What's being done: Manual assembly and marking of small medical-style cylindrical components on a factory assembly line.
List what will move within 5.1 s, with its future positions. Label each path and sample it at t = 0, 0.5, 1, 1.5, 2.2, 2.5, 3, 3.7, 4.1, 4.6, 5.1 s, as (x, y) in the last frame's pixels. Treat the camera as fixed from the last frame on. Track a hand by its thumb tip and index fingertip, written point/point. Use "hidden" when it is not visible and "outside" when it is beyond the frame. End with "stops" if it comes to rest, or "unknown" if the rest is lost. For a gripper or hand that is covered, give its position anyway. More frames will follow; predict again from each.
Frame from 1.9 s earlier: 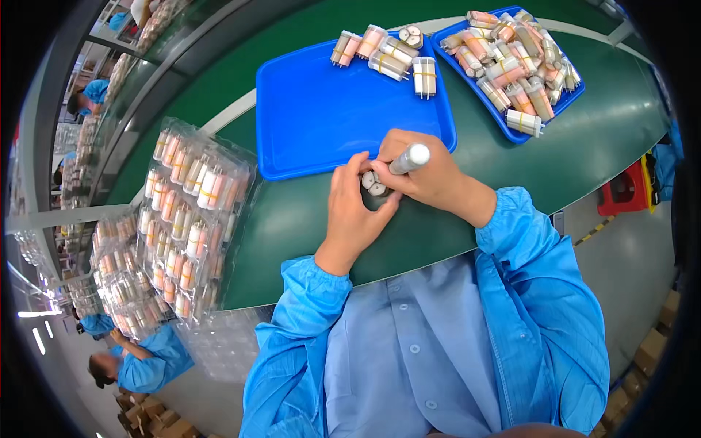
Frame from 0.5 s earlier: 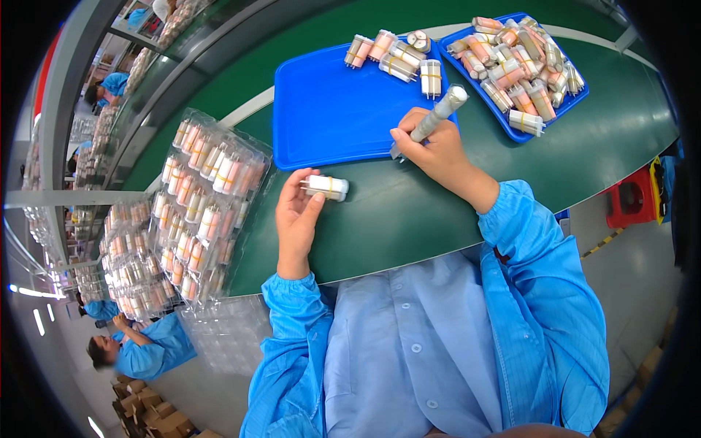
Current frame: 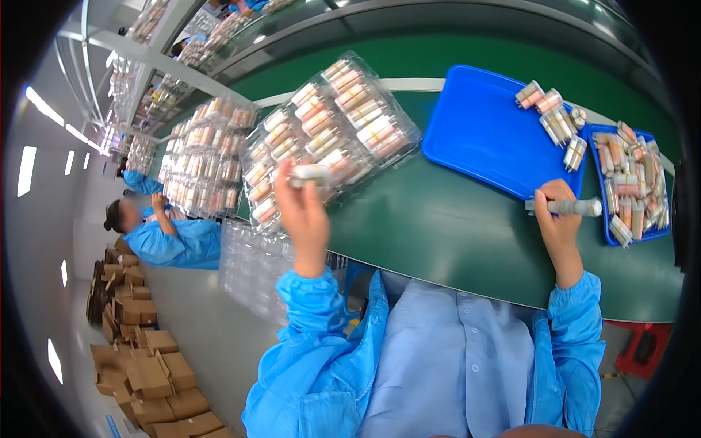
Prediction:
grey marking pen with white end: (564, 207) (557, 209) (528, 211) (548, 202) (545, 215) (531, 215) (540, 211) (543, 205) (573, 184) (531, 222) (529, 216)
banded bundle of small cylinders: (529, 95) (529, 95) (529, 95) (492, 127) (494, 215) (493, 215) (496, 216) (497, 216) (494, 206) (399, 165) hidden
left hand: (309, 181)/(289, 160) (241, 160)/(242, 141) (523, 101)/(517, 85) (498, 131)/(500, 113) (496, 224)/(502, 196) (500, 223)/(504, 198) (495, 231)/(503, 189) (496, 229)/(507, 186) (488, 207)/(497, 186) (395, 171)/(395, 133) (243, 145)/(241, 132)
right hand: (536, 191)/(542, 198) (531, 193)/(536, 200) (514, 201)/(523, 202) (528, 188)/(538, 198) (514, 204)/(522, 207) (507, 204)/(516, 207) (513, 203)/(519, 205) (513, 200)/(518, 201) (540, 177)/(540, 185) (509, 211)/(516, 214) (509, 208)/(515, 212)

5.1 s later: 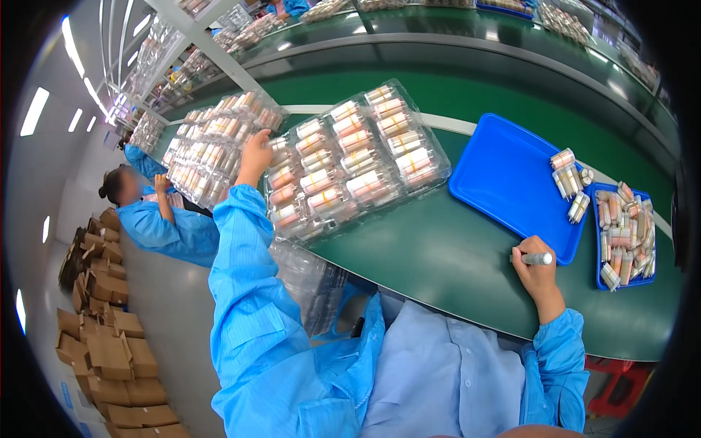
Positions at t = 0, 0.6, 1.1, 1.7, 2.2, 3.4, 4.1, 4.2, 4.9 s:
grey marking pen with white end: (532, 258) (537, 249) (488, 283) (408, 296) (445, 294) (467, 277) (495, 260) (491, 256) (474, 236)
clear plastic blister tray: (294, 276) (294, 276) (256, 284) (169, 309) (311, 138) (348, 157) (373, 163) stops
banded bundle of small cylinders: (562, 160) (562, 160) (562, 160) (562, 160) (562, 160) (562, 160) (562, 160) (562, 160) (488, 188)
left hand: (268, 144)/(268, 131) (310, 286)/(301, 281) (294, 284)/(293, 283) (161, 341)/(161, 334) (225, 228)/(233, 222) (256, 180)/(253, 165) (521, 165)/(538, 156) (552, 160)/(557, 150) (492, 196)/(492, 178)
right hand: (515, 250)/(520, 253) (518, 245)/(523, 250) (456, 283)/(463, 285) (387, 301)/(392, 298) (423, 297)/(429, 296) (444, 280)/(450, 279) (488, 263)/(499, 260) (486, 264)/(495, 258) (473, 254)/(485, 244)

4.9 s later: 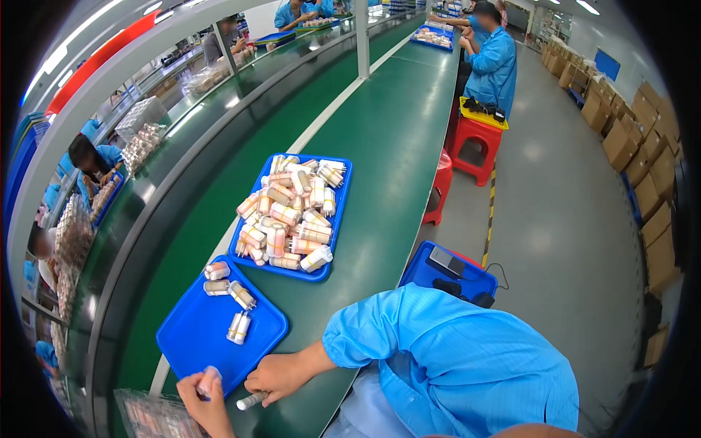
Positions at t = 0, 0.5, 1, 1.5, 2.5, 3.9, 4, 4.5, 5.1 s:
grey marking pen with white end: (252, 400) (252, 385) (268, 346) (266, 357) (268, 351) (255, 305) (253, 287) (248, 292) (266, 341)
banded bundle of small cylinders: (208, 382) (252, 402) (263, 396) (271, 386) (269, 385) (241, 409) (233, 414) stops
banded bundle of small cylinders: (239, 327) (239, 327) (239, 327) (239, 327) (239, 327) (239, 327) (239, 327) (252, 328) (268, 384)
left hand: (217, 378)/(200, 375) (262, 406)/(244, 398) (282, 396)/(260, 386) (287, 386)/(261, 379) (281, 390)/(245, 374) (253, 402)/(232, 396) (240, 405)/(216, 404) (258, 340)/(244, 327) (280, 383)/(262, 376)
right hand: (270, 404)/(262, 390) (269, 390)/(264, 380) (259, 372)/(261, 369) (258, 382)/(261, 379) (257, 379)/(262, 374) (236, 331)/(243, 332) (232, 313)/(239, 315) (233, 319)/(237, 319) (257, 366)/(261, 365)

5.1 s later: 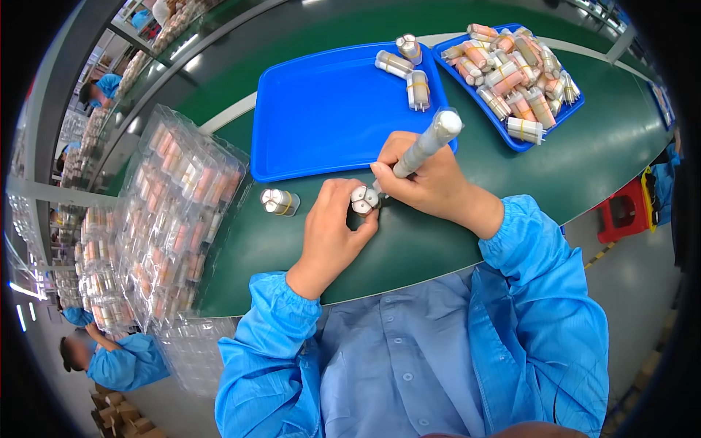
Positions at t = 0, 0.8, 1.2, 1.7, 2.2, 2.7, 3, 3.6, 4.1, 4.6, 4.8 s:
grey marking pen with white end: (419, 151) (421, 150) (413, 161) (415, 154) (407, 147) (419, 126) (404, 135) (404, 144) (402, 152) stops
banded bundle of small cylinders: (280, 203) (280, 203) (280, 203) (280, 203) (280, 203) (280, 203) (280, 189) (283, 214) (176, 189) stops
banded bundle of small cylinders: (365, 199) (368, 199) (366, 198) (368, 201) (364, 196) (281, 229) (277, 211) (274, 240) (177, 210) hidden hidden
left hand: (370, 210)/(362, 185) (373, 215)/(356, 170) (374, 211)/(352, 171) (365, 215)/(357, 168) (376, 208)/(357, 174) (287, 232)/(271, 210) (286, 199)/(257, 177) (251, 218)/(258, 189) (174, 197)/(168, 175) (168, 154)/(166, 132) (176, 146)/(169, 122)
right hand: (378, 169)/(384, 172) (372, 173)/(382, 172) (372, 176)/(379, 176) (370, 178)/(378, 175) (368, 168)/(377, 168) (374, 147)/(385, 152) (369, 159)/(381, 159) (370, 166)/(381, 163) (371, 170)/(382, 169) stops

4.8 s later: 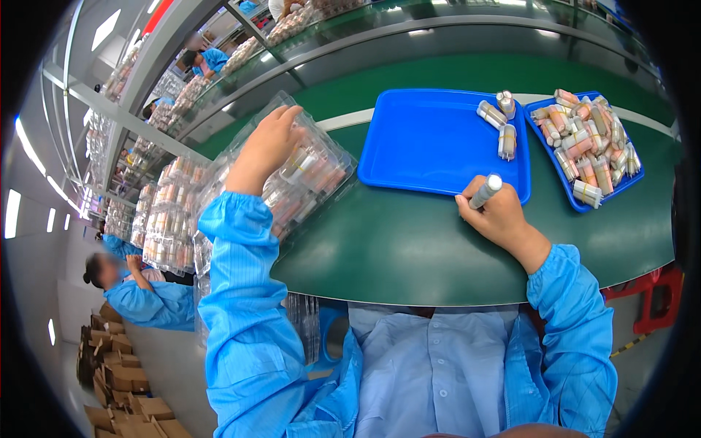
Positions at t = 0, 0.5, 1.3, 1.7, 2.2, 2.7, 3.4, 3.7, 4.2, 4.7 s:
grey marking pen with white end: (483, 193) (478, 199) (432, 223) (424, 226) (522, 166) (498, 190) (497, 182) (505, 177) (492, 182) (567, 137)
banded bundle of small cylinders: (492, 115) (492, 115) (492, 115) (491, 120) (452, 199) (454, 213) (454, 210) (453, 207) (452, 207) (407, 196)
left hand: (297, 130)/(295, 109) (302, 138)/(299, 124) (442, 127)/(441, 109) (477, 119)/(489, 104) (452, 214)/(451, 181) (458, 231)/(456, 200) (456, 228)/(454, 187) (455, 221)/(450, 181) (457, 223)/(453, 185) (407, 195)/(402, 171)
right hand: (459, 201)/(469, 201) (456, 205)/(469, 205) (433, 234)/(442, 227) (432, 237)/(441, 228) (479, 174)/(480, 180) (463, 197)/(469, 198) (464, 194)/(468, 194) (467, 188)/(472, 192) (460, 191)/(464, 191) (532, 124)/(528, 132)

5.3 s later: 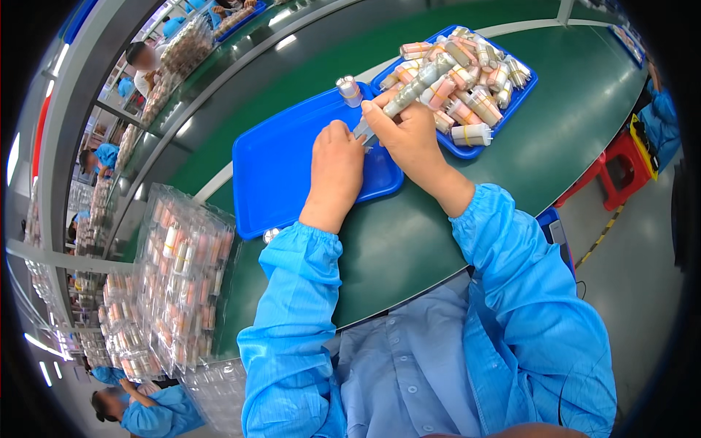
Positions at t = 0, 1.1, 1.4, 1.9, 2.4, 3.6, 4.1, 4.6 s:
grey marking pen with white end: (405, 96) (370, 169) (362, 177) (370, 162) (358, 169) (378, 166) (367, 176) (361, 188)
banded bundle of small cylinders: (273, 235) (273, 235) (273, 235) (273, 235) (273, 235) (216, 223) hidden hidden
banded bundle of small cylinders: (361, 136) (340, 223) (340, 224) (338, 225) (338, 221) (219, 248) hidden hidden
left hand: (359, 150)/(355, 137) (352, 234)/(328, 204) (350, 238)/(324, 200) (351, 234)/(321, 197) (352, 232)/(324, 199) (199, 217)/(193, 215) (155, 188)/(144, 202) (148, 195)/(153, 206)
right hand: (363, 109)/(366, 117) (335, 197)/(346, 198) (334, 203)/(344, 201) (334, 194)/(344, 196) (332, 190)/(341, 192) (344, 183)/(356, 185) (341, 188)/(354, 188) (337, 196)/(351, 195)

